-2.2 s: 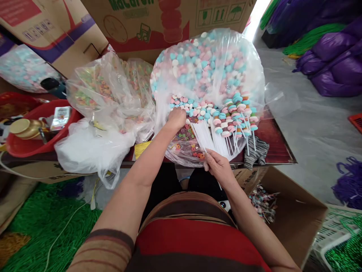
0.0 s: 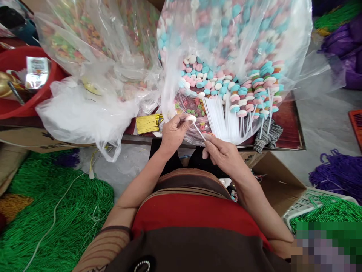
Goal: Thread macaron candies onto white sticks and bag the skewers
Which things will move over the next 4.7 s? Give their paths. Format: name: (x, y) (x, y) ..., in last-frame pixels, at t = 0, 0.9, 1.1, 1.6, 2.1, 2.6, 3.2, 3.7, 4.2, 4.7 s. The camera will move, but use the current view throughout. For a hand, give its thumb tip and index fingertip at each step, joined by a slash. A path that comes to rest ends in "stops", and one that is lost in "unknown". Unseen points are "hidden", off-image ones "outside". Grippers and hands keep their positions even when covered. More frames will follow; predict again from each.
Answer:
white stick (candy skewer): (203, 137) (223, 130) (225, 129) (208, 131) (208, 132) (224, 129) (209, 130) (211, 128) (228, 124) (233, 129)
white macaron candy: (191, 119) (223, 127) (225, 127) (208, 131) (209, 131) (224, 128) (209, 130) (212, 128) (228, 126) (233, 130)
pink macaron candy: (190, 117) (223, 123) (224, 123) (207, 128) (208, 129) (223, 126) (208, 128) (211, 124) (228, 123) (234, 127)
red gummy ring: hidden hidden hidden (195, 111) (205, 126) (223, 123) (207, 125) (217, 123) (228, 120) (234, 124)
left hand: (195, 120)/(193, 118) (196, 110)/(196, 111) (195, 111)/(196, 111) (195, 109)/(197, 110) (204, 121)/(202, 122) (191, 104)/(193, 107) (206, 107)/(199, 110) (218, 112)/(209, 119) (190, 82)/(193, 84) (185, 87)/(187, 87)
right hand: (203, 140)/(198, 148) (223, 130)/(216, 136) (223, 130)/(215, 137) (207, 134)/(203, 142) (209, 136)/(203, 142) (222, 130)/(217, 139) (208, 132)/(204, 140) (210, 131)/(205, 139) (227, 126)/(218, 133) (233, 131)/(225, 142)

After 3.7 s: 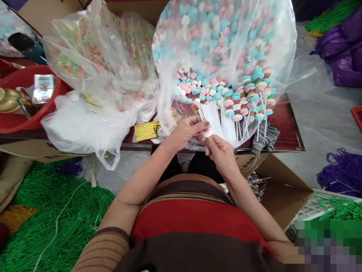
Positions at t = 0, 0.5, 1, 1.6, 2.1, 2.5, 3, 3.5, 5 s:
white stick (candy skewer): (207, 134) (223, 129) (229, 133) (226, 133) (229, 132) (228, 109) (214, 116) (210, 115) (215, 135)
white macaron candy: (208, 133) (223, 131) (229, 135) (226, 135) (229, 134) (228, 109) (214, 116) (210, 115) (216, 138)
pink macaron candy: (206, 130) (223, 128) (229, 132) (227, 131) (230, 131) (228, 105) (214, 112) (210, 112) (215, 135)
red gummy ring: (212, 128) (223, 125) (229, 129) (226, 128) (229, 128) (228, 102) (213, 108) (209, 108) (215, 133)
white macaron candy: hidden hidden hidden hidden hidden (198, 102) (196, 121) (197, 125) (214, 126)
pink macaron candy: hidden hidden hidden hidden hidden hidden (201, 125) hidden (215, 129)
left hand: (211, 118)/(204, 125) (186, 89)/(189, 91) (182, 94)/(184, 94) (187, 88)/(189, 85) (187, 95)/(189, 94) (201, 98)/(198, 99) (201, 117)/(196, 119) (203, 125)/(198, 122) (197, 125)/(201, 119)
right hand: (205, 136)/(202, 144) (222, 131)/(215, 138) (228, 136)/(222, 147) (226, 136)/(218, 146) (228, 136)/(222, 147) (221, 112)/(215, 120) (204, 123)/(204, 125) (199, 121)/(203, 126) (213, 139)/(211, 148)

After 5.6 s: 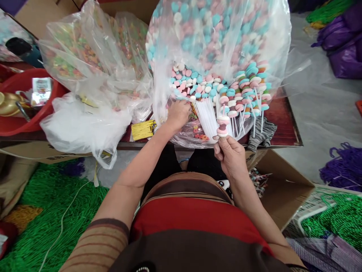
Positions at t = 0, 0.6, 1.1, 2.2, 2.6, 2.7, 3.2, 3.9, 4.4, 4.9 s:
white stick (candy skewer): (223, 129) (219, 130) (201, 135) (196, 136) (197, 137) (197, 136) (198, 133) (223, 126) (224, 102) (217, 106)
white macaron candy: (223, 134) (219, 135) (203, 140) (199, 141) (200, 142) (200, 141) (200, 136) (223, 132) (223, 109) (216, 112)
pink macaron candy: (223, 131) (219, 132) (202, 138) (198, 139) (198, 140) (199, 138) (199, 134) (223, 129) (223, 106) (216, 110)
red gummy ring: (223, 128) (218, 128) (201, 134) (196, 136) (196, 137) (197, 135) (208, 132) (223, 126) (224, 102) (217, 106)
white macaron candy: (223, 119) (218, 119) (198, 127) (192, 128) (193, 129) (193, 129) (195, 129) (224, 118) (225, 92) (218, 96)
pink macaron candy: (223, 122) (218, 122) (199, 130) (194, 131) (194, 132) (194, 132) (207, 128) (224, 121) (225, 97) (218, 100)
yellow-orange gummy ring: hidden hidden (179, 119) (185, 118) (188, 123) (190, 125) (205, 120) (224, 114) (226, 86) (219, 89)
blue macaron candy: hidden hidden hidden hidden hidden hidden hidden hidden (203, 106) (193, 119)
pink macaron candy: hidden hidden hidden hidden hidden hidden hidden hidden (208, 108) (203, 120)
left hand: (188, 111)/(190, 113) (177, 125)/(179, 127) (180, 122)/(179, 121) (184, 114)/(180, 117) (191, 123)/(185, 123) (192, 125)/(188, 124) (195, 121)/(195, 125) (189, 91)/(190, 91) (206, 106)/(200, 105) (197, 117)/(192, 116)
right hand: (219, 135)/(214, 141) (216, 135)/(212, 143) (202, 141)/(200, 151) (197, 144)/(196, 152) (198, 145)/(198, 153) (199, 144)/(199, 154) (196, 138)/(196, 147) (219, 136)/(214, 140) (217, 113)/(213, 120) (204, 119)/(208, 123)

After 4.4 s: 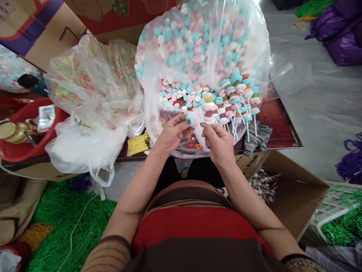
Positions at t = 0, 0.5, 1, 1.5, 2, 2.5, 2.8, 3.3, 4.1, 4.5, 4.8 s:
white stick (candy skewer): (209, 114) (202, 119) (196, 122) (190, 146) (192, 147) (189, 148) (186, 146) (188, 143) (243, 80) (244, 74) (244, 74)
white macaron candy: (209, 121) (203, 125) (197, 128) (195, 152) (196, 152) (191, 155) (188, 152) (192, 148) hidden hidden hidden
pink macaron candy: (209, 118) (202, 123) (196, 125) (193, 149) (194, 150) (190, 152) (187, 150) (190, 145) hidden hidden hidden
red gummy ring: (209, 114) (202, 119) (196, 122) (191, 146) (192, 147) (188, 149) (186, 147) (188, 143) hidden hidden hidden
white macaron candy: (209, 105) (202, 110) (194, 113) (187, 139) (188, 141) (186, 142) (184, 140) (185, 137) hidden hidden hidden
pink macaron candy: (209, 109) (202, 113) (195, 116) (188, 142) (189, 143) (187, 145) (185, 142) (186, 140) hidden hidden hidden
yellow-orange gummy ring: (209, 99) (201, 103) (192, 107) (184, 135) (185, 137) (185, 138) (184, 137) (183, 134) hidden hidden hidden
blue macaron candy: (191, 119) (184, 131) (185, 136) (177, 129) (178, 130) (179, 130) (179, 131) (179, 131) hidden hidden hidden
pink macaron candy: (196, 120) (191, 133) (188, 135) (179, 129) (181, 130) (185, 132) (184, 132) (181, 133) hidden hidden hidden
left hand: (193, 120)/(188, 118) (186, 130)/(183, 128) (190, 136)/(188, 132) (180, 127)/(178, 125) (182, 129)/(179, 125) (183, 134)/(185, 129) (182, 136)/(185, 133) (178, 128)/(177, 126) (168, 130)/(169, 126) (171, 132)/(172, 129) (171, 132)/(172, 130)
right hand: (203, 125)/(202, 131) (191, 132)/(198, 135) (187, 135)/(193, 136) (194, 158)/(195, 165) (196, 157)/(198, 166) (190, 160)/(196, 171) (187, 157)/(189, 166) (192, 150)/(193, 156) (250, 80)/(246, 82) (191, 127)/(195, 124) (194, 122)/(196, 124)

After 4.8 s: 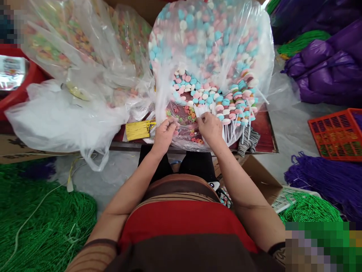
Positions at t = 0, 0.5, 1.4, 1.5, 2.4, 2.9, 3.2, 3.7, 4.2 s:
white stick (candy skewer): hidden (202, 126) (214, 141) (214, 139) (212, 129) (212, 129) (213, 128) (209, 131) (208, 133)
left hand: (177, 122)/(177, 120) (184, 116)/(186, 113) (175, 111)/(175, 110) (174, 111)/(175, 110) (191, 131)/(190, 132) (194, 128)/(193, 130) (196, 124)/(190, 128) (183, 106)/(185, 106) (189, 100)/(189, 101)
right hand: (198, 118)/(199, 120) (201, 117)/(200, 122) (209, 128)/(201, 130) (211, 127)/(205, 130) (209, 129)/(204, 129) (208, 130)/(203, 130) (209, 130)/(204, 130) (207, 132)/(202, 131) (207, 133)/(202, 132)

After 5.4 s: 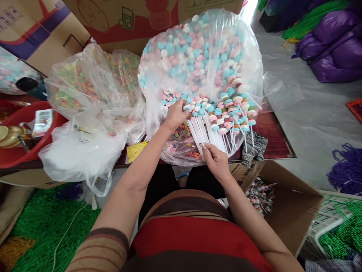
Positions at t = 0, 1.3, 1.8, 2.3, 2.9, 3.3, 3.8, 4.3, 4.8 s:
white stick (candy skewer): (204, 147) (196, 155) (188, 154) (210, 145) (211, 144) (211, 144) (192, 151) (195, 151) (208, 144)
blue macaron candy: (186, 108) (188, 137) (182, 141) (210, 141) (210, 140) (210, 140) (192, 149) (194, 149) (207, 142)
white macaron candy: hidden (186, 135) (180, 139) (209, 138) (210, 137) (209, 137) (190, 147) (193, 146) (207, 138)
left hand: (186, 110)/(189, 106) (182, 140)/(187, 134) (177, 142)/(180, 137) (174, 134)/(179, 129) (175, 129)/(177, 132) (188, 134)/(188, 136) (185, 131)/(182, 132) (189, 134)/(190, 136) (188, 133)/(189, 134)
right hand: (204, 148)/(199, 145) (193, 151)/(186, 145) (184, 155)/(188, 166) (206, 144)/(203, 148) (208, 143)/(204, 147) (207, 143)/(203, 147) (191, 154)/(188, 158) (192, 154)/(190, 157) (206, 145)/(202, 149)

